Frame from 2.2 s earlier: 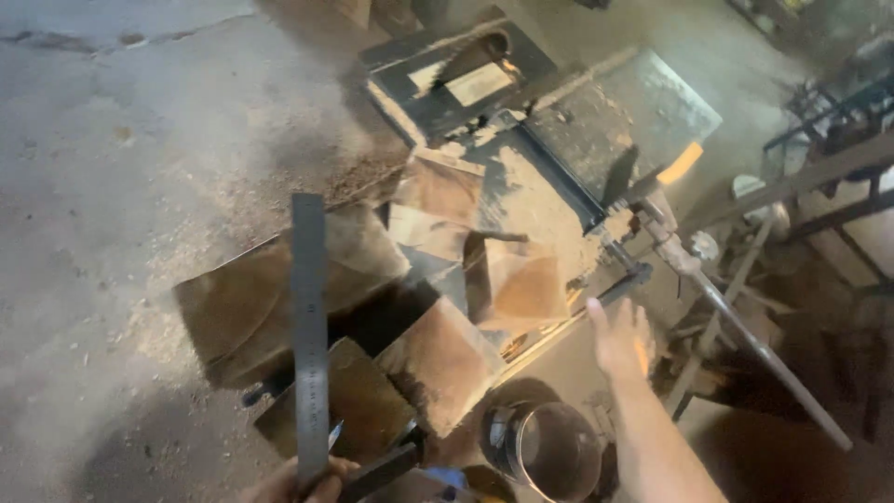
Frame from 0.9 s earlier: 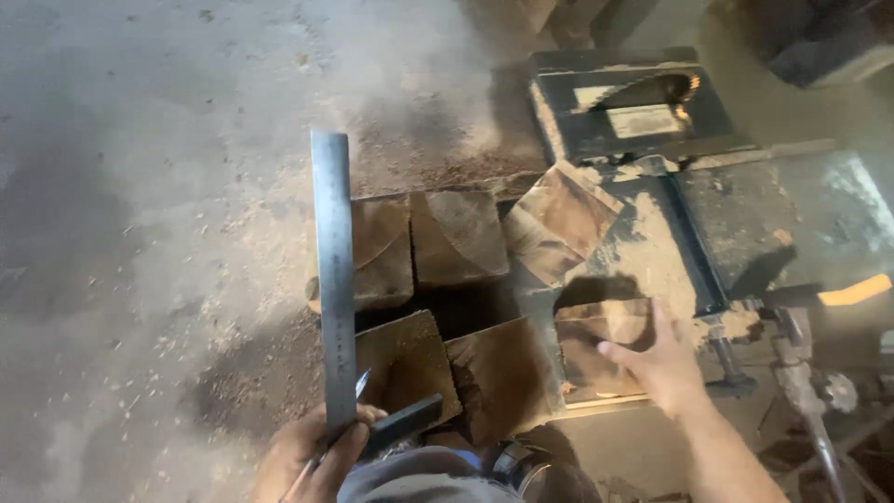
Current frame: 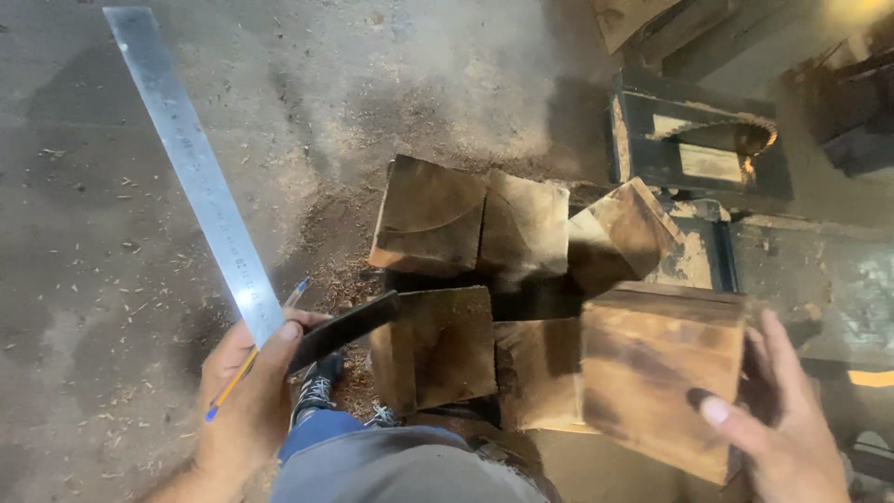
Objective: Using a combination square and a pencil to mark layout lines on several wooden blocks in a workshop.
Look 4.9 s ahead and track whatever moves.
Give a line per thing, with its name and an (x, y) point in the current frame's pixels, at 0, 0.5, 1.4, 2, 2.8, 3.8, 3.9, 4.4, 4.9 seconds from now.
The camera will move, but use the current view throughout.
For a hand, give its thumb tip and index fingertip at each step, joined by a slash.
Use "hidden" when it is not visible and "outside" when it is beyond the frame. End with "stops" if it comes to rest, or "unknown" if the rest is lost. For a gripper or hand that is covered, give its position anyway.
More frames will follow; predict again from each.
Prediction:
metal square with black handle: (210, 210) (227, 218) (288, 160) (260, 183) (341, 262) (587, 369) (581, 366) stops
orange pen with blue end: (254, 354) (211, 365) (291, 285) (277, 307) (358, 365) (483, 450) (472, 451) (476, 442) (484, 442)
wooden block: (661, 377) (496, 337) (549, 341) (512, 346) (550, 318) (545, 326) stops
left hand: (292, 329)/(310, 322) (258, 352)/(275, 347) (276, 324)/(294, 330) (257, 351)/(280, 350) (350, 393)/(371, 412) (546, 474)/(546, 455) (534, 465)/(533, 461) (539, 442)/(551, 434) (538, 444)/(549, 428)
right hand: (637, 385)/(708, 289) (518, 372)/(563, 305) (372, 492)/(369, 373) (481, 374)/(506, 283) (591, 291)/(597, 240) (625, 339)/(647, 274) (622, 334)/(646, 270) (607, 332)/(638, 269) (601, 336)/(641, 275)

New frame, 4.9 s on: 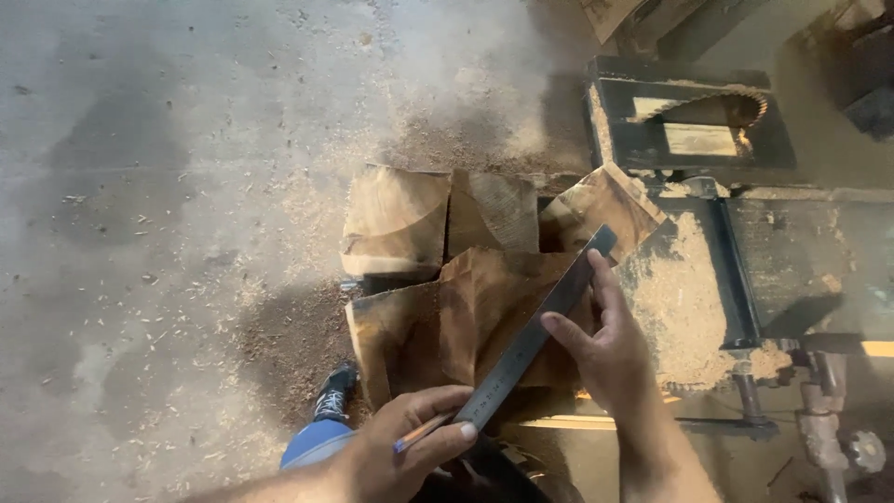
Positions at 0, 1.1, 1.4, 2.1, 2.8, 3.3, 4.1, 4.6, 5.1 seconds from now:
metal square with black handle: (524, 349) (520, 349) (519, 348) (522, 347) (536, 366) (544, 366) stops
orange pen with blue end: (425, 430) (409, 429) (410, 431) (395, 426) (486, 333) (560, 304) (569, 296) (557, 298) (560, 291)
left hand: (474, 428)/(498, 414) (459, 426)/(492, 419) (456, 427)/(489, 415) (451, 425)/(470, 398) (547, 348)/(499, 375) (614, 339)/(549, 352) (599, 329)/(558, 339) (609, 333)/(548, 346) (591, 318)/(545, 341)
right hand: (544, 316)/(595, 253) (539, 318)/(598, 263) (538, 321)/(595, 262) (541, 307)/(601, 252) (575, 340)/(613, 268) (585, 342)/(622, 271) (584, 338)/(620, 274) (586, 340)/(623, 272) (596, 344)/(620, 271)

